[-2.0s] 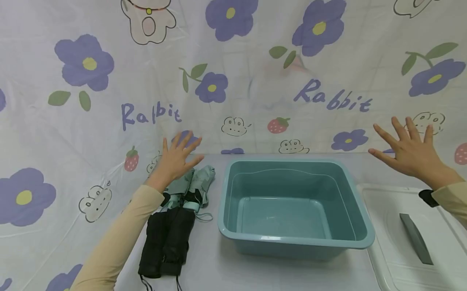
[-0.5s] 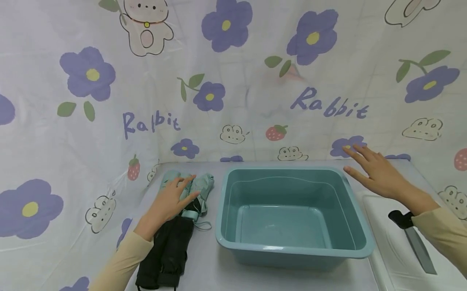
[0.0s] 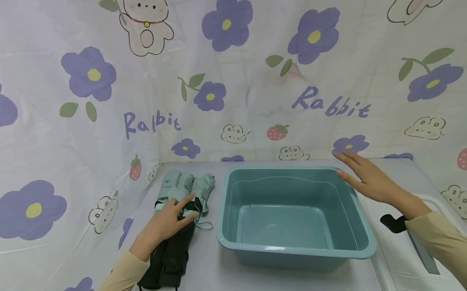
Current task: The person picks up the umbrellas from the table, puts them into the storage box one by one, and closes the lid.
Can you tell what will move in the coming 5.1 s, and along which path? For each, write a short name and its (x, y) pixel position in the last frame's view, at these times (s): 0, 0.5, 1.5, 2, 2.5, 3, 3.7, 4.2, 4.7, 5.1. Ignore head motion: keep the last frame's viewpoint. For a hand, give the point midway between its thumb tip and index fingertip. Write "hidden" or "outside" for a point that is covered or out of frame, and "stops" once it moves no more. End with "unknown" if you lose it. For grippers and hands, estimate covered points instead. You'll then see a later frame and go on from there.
black folded umbrella: (177, 251) (177, 251) (177, 251) (179, 254) (179, 252) (184, 234) (191, 223) (198, 210) (207, 197) (217, 194)
left hand: (203, 200) (201, 212) (197, 222) (197, 223) (198, 219) (200, 209) (205, 196) (207, 184) (212, 170) (221, 167)
right hand: (330, 162) (322, 165) (317, 168) unknown

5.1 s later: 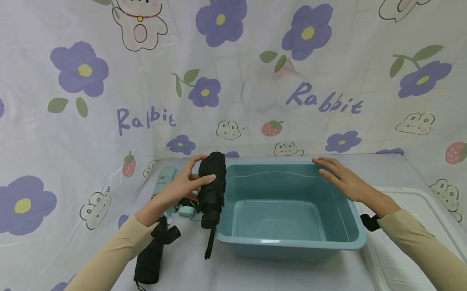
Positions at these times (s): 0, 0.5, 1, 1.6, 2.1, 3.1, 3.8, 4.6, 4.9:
black folded umbrella: (212, 189) (225, 190) (243, 193) (259, 195) (271, 196) (301, 204) (312, 211) (317, 217) (316, 218)
left hand: (216, 164) (229, 163) (245, 166) (260, 168) (272, 169) (297, 179) (308, 190) (312, 199) (311, 200)

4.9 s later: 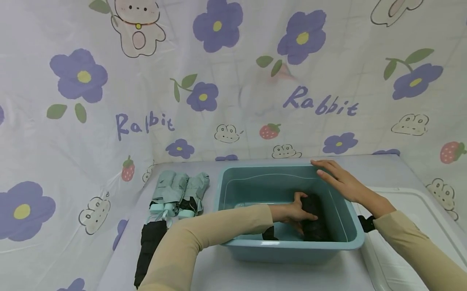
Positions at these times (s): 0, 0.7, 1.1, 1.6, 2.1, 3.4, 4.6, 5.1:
left hand: (309, 202) (305, 200) (304, 197) (304, 190) (295, 187) (264, 181) (238, 187) (226, 187)

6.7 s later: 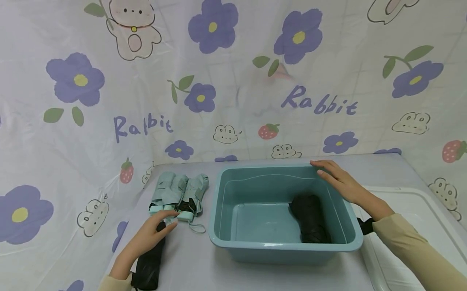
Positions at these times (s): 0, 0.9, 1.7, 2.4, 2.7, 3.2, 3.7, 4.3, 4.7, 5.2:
black folded umbrella in a sleeve: (151, 258) (151, 258) (152, 256) (156, 251) (161, 248) (168, 240) (175, 234) (180, 223) (186, 218) (196, 214)
left hand: (188, 212) (176, 220) (175, 226) (176, 217) (180, 213) (189, 206) (197, 200) (203, 188) (209, 181) (220, 175)

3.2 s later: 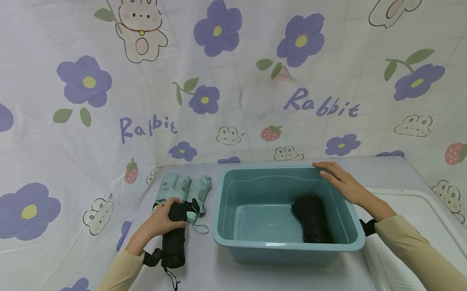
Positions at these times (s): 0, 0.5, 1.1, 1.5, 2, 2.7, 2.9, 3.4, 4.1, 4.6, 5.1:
black folded umbrella in a sleeve: (174, 235) (182, 229) (188, 217) (196, 210) (210, 205) (232, 205) (239, 205) (254, 210) (268, 209) (278, 208) (284, 212)
left hand: (192, 206) (200, 200) (207, 188) (213, 181) (224, 175) (245, 175) (252, 176) (265, 181) (275, 181) (282, 182) (287, 185)

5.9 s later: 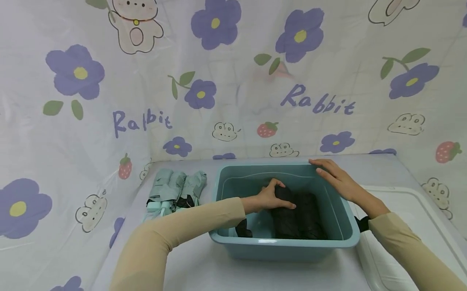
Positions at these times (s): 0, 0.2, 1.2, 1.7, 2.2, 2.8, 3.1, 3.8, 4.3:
left hand: (288, 192) (289, 195) (292, 197) (291, 198) (289, 196) (285, 197) (279, 195) (270, 189) (259, 179)

